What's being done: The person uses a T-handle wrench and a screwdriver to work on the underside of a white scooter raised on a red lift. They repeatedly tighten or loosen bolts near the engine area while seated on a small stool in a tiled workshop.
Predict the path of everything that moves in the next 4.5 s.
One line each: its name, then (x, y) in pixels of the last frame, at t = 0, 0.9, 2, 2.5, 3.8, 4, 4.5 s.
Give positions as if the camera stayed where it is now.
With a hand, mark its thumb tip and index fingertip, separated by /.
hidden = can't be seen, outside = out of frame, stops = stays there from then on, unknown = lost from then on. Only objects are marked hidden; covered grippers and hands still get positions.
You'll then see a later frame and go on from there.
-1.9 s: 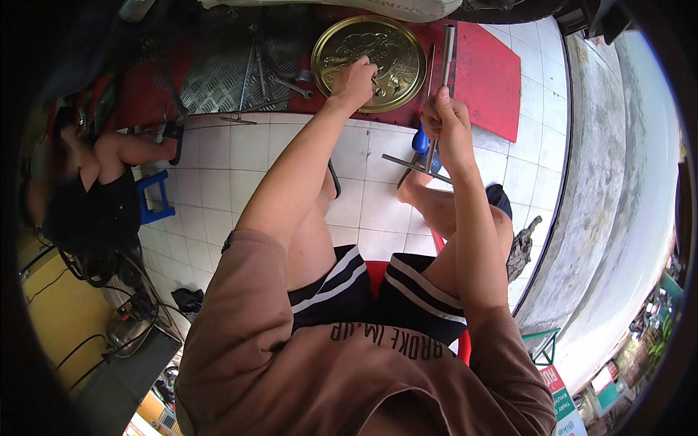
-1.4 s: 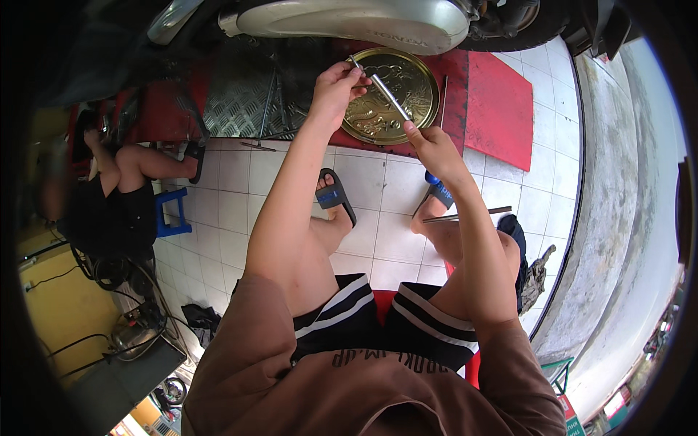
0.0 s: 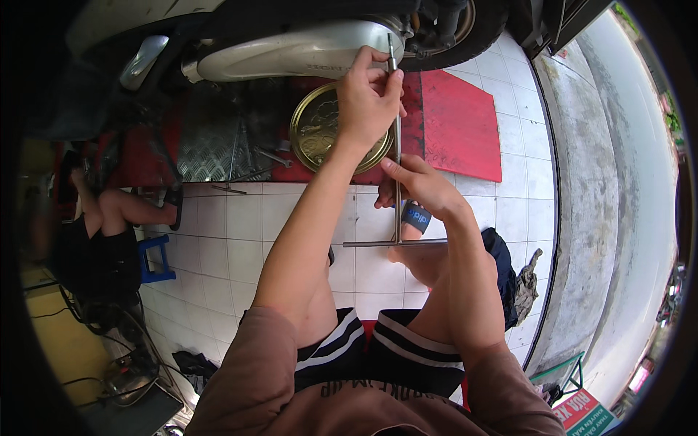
steel T-handle wrench: (397, 147) (361, 181) (318, 177) (328, 160) (246, 130) (243, 132) (193, 175)
small steel bolt: (389, 44) hidden (265, 105) (242, 58) hidden hidden hidden
left hand: (402, 73)/(391, 63) (357, 120)/(355, 112) (286, 115)/(278, 115) (272, 84)/(259, 71) (246, 140)/(277, 177) (237, 231)/(261, 248) (214, 241)/(206, 227)
right hand: (383, 160)/(383, 180) (332, 206)/(335, 227) (319, 210)/(342, 231) (353, 206)/(377, 228) (248, 135)/(260, 163) (242, 136)/(257, 165) (218, 219)/(221, 215)

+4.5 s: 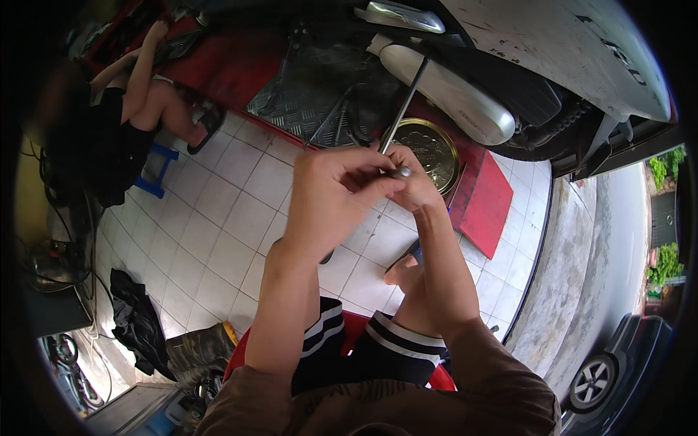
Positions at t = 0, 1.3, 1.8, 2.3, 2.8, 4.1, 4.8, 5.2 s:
steel T-handle wrench: (395, 123) (380, 114) (387, 112) (386, 110) (389, 104) (383, 109) (404, 112) (409, 134)
left hand: (390, 179)/(391, 165) (358, 211)/(350, 159) (371, 234)/(370, 176) (383, 226)/(381, 163) (383, 213)/(364, 153) (380, 168)/(361, 138) (415, 172)/(393, 141) (422, 177)/(416, 154)
right hand: (379, 166)/(368, 164) (384, 122)/(373, 119) (389, 115)/(379, 111) (391, 114)/(379, 108) (395, 111)/(381, 105) (391, 109)/(382, 102) (430, 132)/(428, 129) (427, 136)/(431, 128)

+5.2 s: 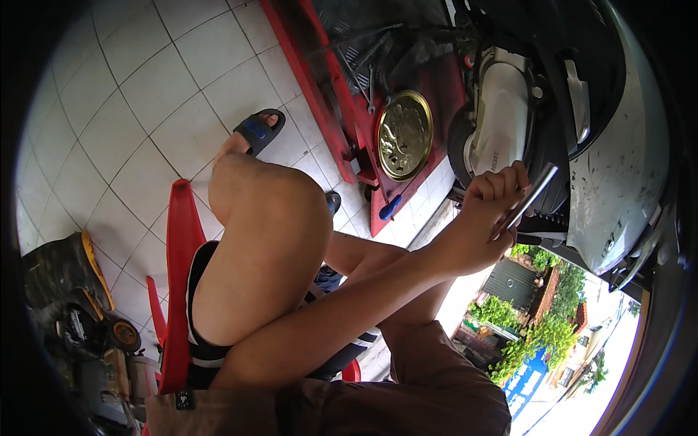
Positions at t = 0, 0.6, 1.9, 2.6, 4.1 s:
steel T-handle wrench: (515, 185) (403, 189) (434, 181) (420, 209) (409, 183)
small steel bolt: hidden hidden (371, 152) hidden (454, 142)
left hand: (511, 235)/(522, 218) (424, 265)/(418, 259) (379, 157)/(373, 147) (385, 133)/(381, 133) (456, 141)/(444, 144)
right hand: (526, 202)/(522, 191) (415, 214)/(403, 221) (427, 187)/(421, 184) (429, 210)/(422, 198) (391, 221)/(381, 210)

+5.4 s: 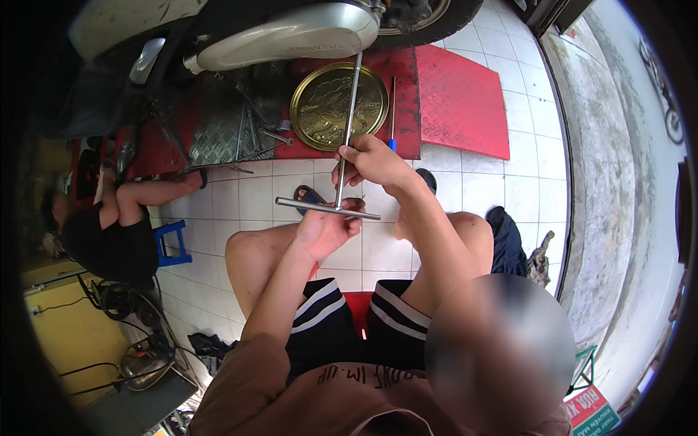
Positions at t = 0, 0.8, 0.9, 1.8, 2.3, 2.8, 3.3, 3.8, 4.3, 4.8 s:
left hand: (331, 198)/(356, 199) (346, 192)/(356, 198) (355, 195)/(359, 198) (360, 225)/(322, 186) (356, 226)/(337, 198) (367, 236)/(350, 188) (346, 201)/(346, 176) (343, 215)/(318, 180) (370, 233)/(354, 190) (371, 239)/(344, 191)
right hand: (343, 145)/(340, 159) (344, 180)/(347, 174) (343, 172)/(350, 171) (340, 153)/(345, 153) (344, 139)/(349, 144) (349, 128)/(352, 133) (346, 129)/(348, 135) (336, 167)/(341, 166) (343, 150)/(345, 152) (341, 144)/(345, 146)

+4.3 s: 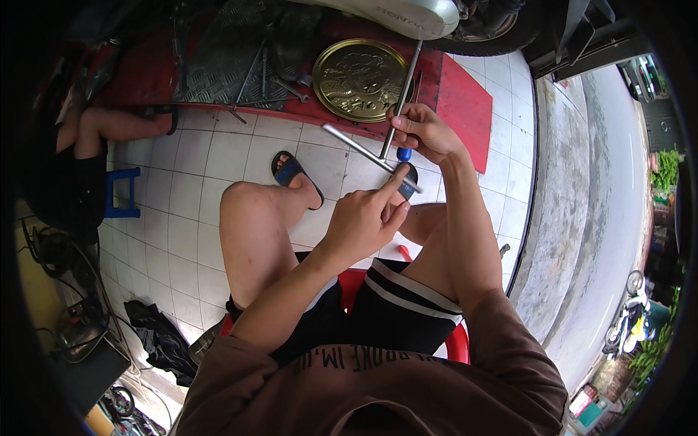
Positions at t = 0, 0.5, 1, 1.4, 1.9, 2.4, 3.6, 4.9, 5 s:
steel T-handle wrench: (402, 99) (403, 96) (404, 98) (403, 95) (401, 99) (406, 109) (410, 105) (365, 90) (357, 87)
left hand: (401, 204)/(395, 159) (410, 209)/(391, 157) (404, 188)/(397, 167) (395, 163)/(383, 136) (399, 183)/(428, 170) (339, 151)/(328, 142) (396, 169)/(402, 171) (353, 146)/(361, 143) (347, 142)/(355, 139)
right hand: (392, 118)/(388, 121) (390, 112)/(388, 115) (395, 108)/(394, 114) (391, 107)/(390, 113) (385, 112)/(384, 114) (390, 115)/(389, 130) (396, 104)/(395, 123) (374, 117)/(370, 120) (377, 116)/(373, 117)

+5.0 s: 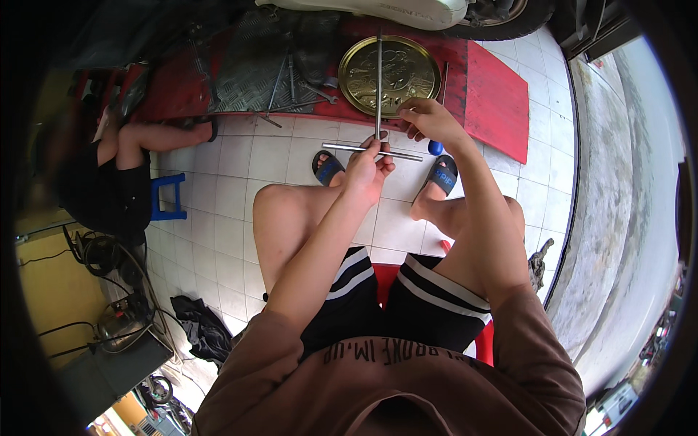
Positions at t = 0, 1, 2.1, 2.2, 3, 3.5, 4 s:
steel T-handle wrench: (378, 85) (320, 57) stops
blue-handled screwdriver: (442, 106) (443, 107) (464, 135) (487, 141) (471, 149) (429, 188) (426, 191)
small screw: hidden hidden hidden hidden (306, 128) (342, 128) (346, 141)
left hand: (376, 140)/(384, 135) (303, 86)/(301, 88) (393, 90)/(392, 88) (394, 85)/(393, 83) (299, 131)/(305, 130) (333, 130)/(341, 126) (340, 137)/(347, 132)
right hand: (402, 112)/(400, 113) (430, 107)/(431, 109) (477, 164)/(479, 159) (495, 186)/(497, 178) (486, 211)/(478, 211) (466, 234)/(465, 217) (465, 236)/(464, 217)

